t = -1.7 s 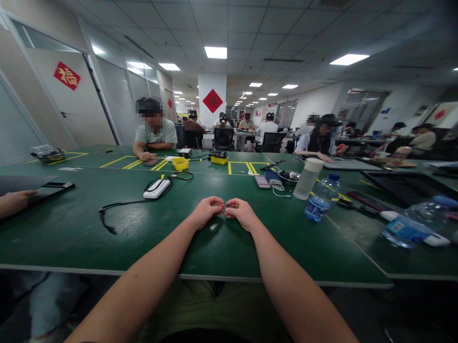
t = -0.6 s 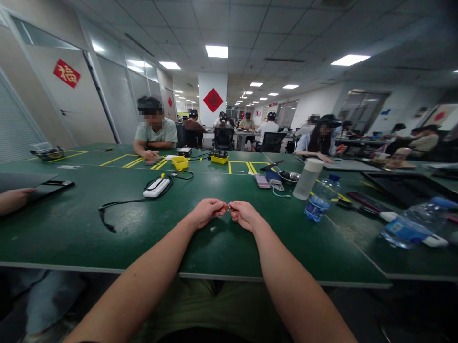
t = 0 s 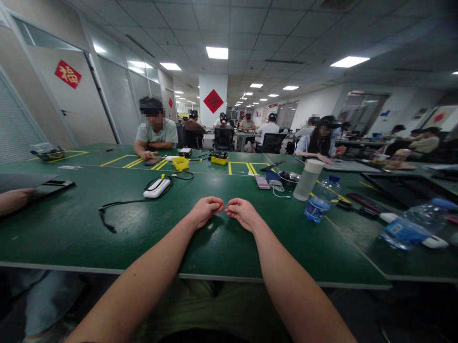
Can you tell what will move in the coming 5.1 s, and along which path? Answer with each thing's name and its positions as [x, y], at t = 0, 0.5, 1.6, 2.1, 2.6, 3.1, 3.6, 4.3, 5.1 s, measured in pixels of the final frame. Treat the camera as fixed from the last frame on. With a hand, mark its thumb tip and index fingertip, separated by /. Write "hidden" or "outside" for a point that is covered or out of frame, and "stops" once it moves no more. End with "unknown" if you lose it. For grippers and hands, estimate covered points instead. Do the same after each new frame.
left hand: [221, 207]/[222, 203] [223, 209]/[223, 206] [229, 212]/[230, 206] [228, 210]/[230, 206] [228, 214]/[230, 201] [226, 213]/[228, 208] [225, 205]/[225, 204] [223, 207]/[223, 202] [223, 210]/[223, 205]

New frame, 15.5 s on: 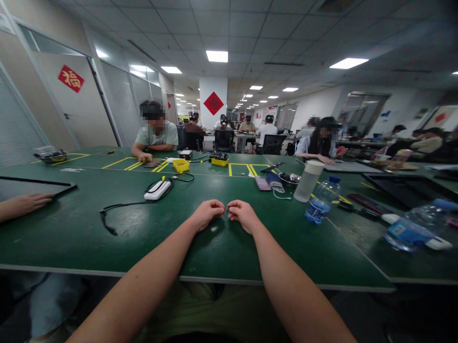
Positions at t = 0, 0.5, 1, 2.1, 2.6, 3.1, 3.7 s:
left hand: [225, 211]/[224, 209] [223, 211]/[225, 207] [223, 209]/[222, 207] [228, 214]/[228, 209] [230, 219]/[226, 220] [225, 212]/[227, 210] [225, 210]/[227, 208]

